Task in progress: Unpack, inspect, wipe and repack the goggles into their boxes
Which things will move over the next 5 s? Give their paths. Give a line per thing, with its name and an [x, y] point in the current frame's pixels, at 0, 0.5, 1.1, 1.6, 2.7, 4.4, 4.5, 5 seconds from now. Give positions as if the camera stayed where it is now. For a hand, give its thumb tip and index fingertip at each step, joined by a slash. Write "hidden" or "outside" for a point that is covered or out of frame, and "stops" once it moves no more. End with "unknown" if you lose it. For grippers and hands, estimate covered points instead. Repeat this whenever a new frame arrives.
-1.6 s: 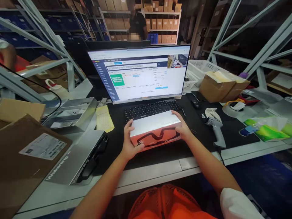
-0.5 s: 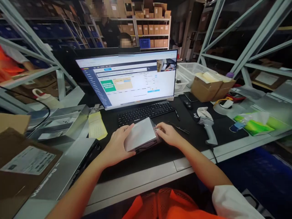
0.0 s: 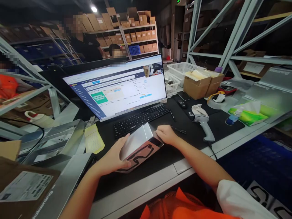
silver box sleeve with goggles picture: [139, 148] [140, 139] [140, 148] [137, 159] [47, 182] [92, 154] stops
silver inner box tray: hidden [159, 128] [156, 144] [154, 150] [170, 134] [162, 133] [158, 133] [143, 134]
black goggles case: hidden hidden hidden hidden [164, 133] [87, 147] [69, 164] [144, 158]
left hand: [130, 160]/[129, 133] [135, 156]/[130, 135] [132, 164]/[136, 137] [128, 176]/[132, 147] [24, 210]/outside [140, 156]/[121, 129] [110, 158]/[110, 130] [160, 177]/[166, 151]
right hand: [156, 131]/[163, 135] [162, 124]/[159, 128] [159, 156]/[142, 134] [160, 160]/[144, 138] [175, 140]/[170, 122] [162, 142]/[161, 123] unknown

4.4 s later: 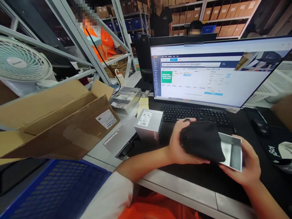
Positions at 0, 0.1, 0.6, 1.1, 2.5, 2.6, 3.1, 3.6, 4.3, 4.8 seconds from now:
silver inner box tray: [228, 152] [220, 148] [192, 134] [196, 135] [196, 128] stops
black goggles case: [202, 141] [198, 158] [211, 174] [206, 163] [192, 158] [192, 158] [192, 158] [192, 158] [192, 158] [201, 155]
small white card: hidden hidden [188, 133] [188, 133] [184, 130] [183, 130] [186, 127] [207, 128] [190, 130] [190, 129]
left hand: [211, 171]/[193, 122] [191, 155]/[184, 118] [201, 194]/[224, 176] [204, 176]/[206, 154] [206, 175]/[205, 153] [207, 174]/[205, 153] [206, 171]/[203, 152] [208, 172]/[202, 154] [207, 170]/[207, 149] [191, 161]/[207, 145]

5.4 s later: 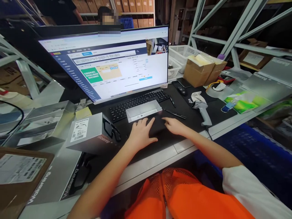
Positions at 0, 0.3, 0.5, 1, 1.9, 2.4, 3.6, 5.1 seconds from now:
black goggles case: [156, 127] [157, 130] [155, 129] [153, 134] [155, 136] [155, 134] [145, 106] [146, 106]
grey drawstring pouch: hidden hidden hidden hidden [155, 132] [154, 131] [181, 94] [141, 120]
left hand: [155, 136]/[153, 118] [155, 138]/[155, 122] [156, 135]/[155, 125] [152, 125]/[156, 124] [150, 133]/[151, 134] [156, 139]/[152, 128] [139, 121]/[135, 119] [135, 110]/[134, 114]
right hand: [165, 125]/[161, 122] [167, 126]/[171, 133] [156, 127]/[162, 134] [157, 136]/[161, 135] [159, 131]/[158, 131] [160, 131]/[164, 133] [189, 90]/[187, 89] [156, 95]/[156, 95]

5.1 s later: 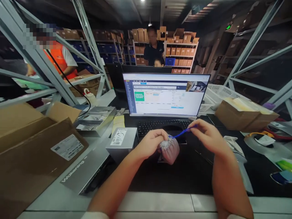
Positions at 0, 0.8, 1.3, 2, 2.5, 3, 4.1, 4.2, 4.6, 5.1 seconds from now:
grey drawstring pouch: [169, 150] [180, 156] [175, 145] [183, 131] [173, 128] hidden hidden hidden hidden hidden
white protective wrapper: hidden hidden hidden [202, 122] [210, 118] [196, 123] [178, 120] [184, 123] [185, 126] [187, 127]
clear goggles with black arms: hidden hidden hidden hidden [210, 118] [196, 122] [178, 120] [184, 123] [185, 126] [187, 127]
left hand: [168, 138]/[165, 141] [174, 151]/[168, 153] [171, 147]/[179, 148] [172, 138]/[169, 123] [159, 127]/[161, 124] [177, 129]/[176, 130] [174, 132]/[171, 126] [176, 134]/[173, 128] [175, 132]/[173, 129] [176, 134]/[172, 123]
right hand: [190, 130]/[189, 129] [186, 148]/[195, 154] [180, 147]/[173, 140] [201, 118]/[199, 123] [225, 111]/[224, 110] [212, 113]/[212, 109] [199, 124]/[199, 122] [198, 125]/[199, 119] unknown

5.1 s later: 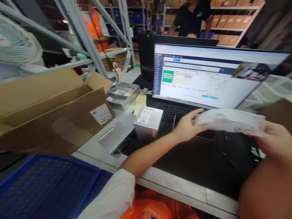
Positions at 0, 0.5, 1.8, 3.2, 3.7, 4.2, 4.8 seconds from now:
white protective wrapper: [229, 122] [222, 115] [213, 119] stops
clear goggles with black arms: [229, 122] [224, 115] [259, 125] [231, 119] [212, 94] [193, 78] [204, 85]
white tissue strip: hidden hidden [265, 126] [266, 133] outside [180, 121] [182, 120]
left hand: [211, 126]/[205, 112] [195, 113]/[195, 110] [210, 121]/[208, 112] [218, 128]/[212, 119] [200, 107]/[193, 100] [184, 99]/[178, 89] [188, 106]/[184, 91]

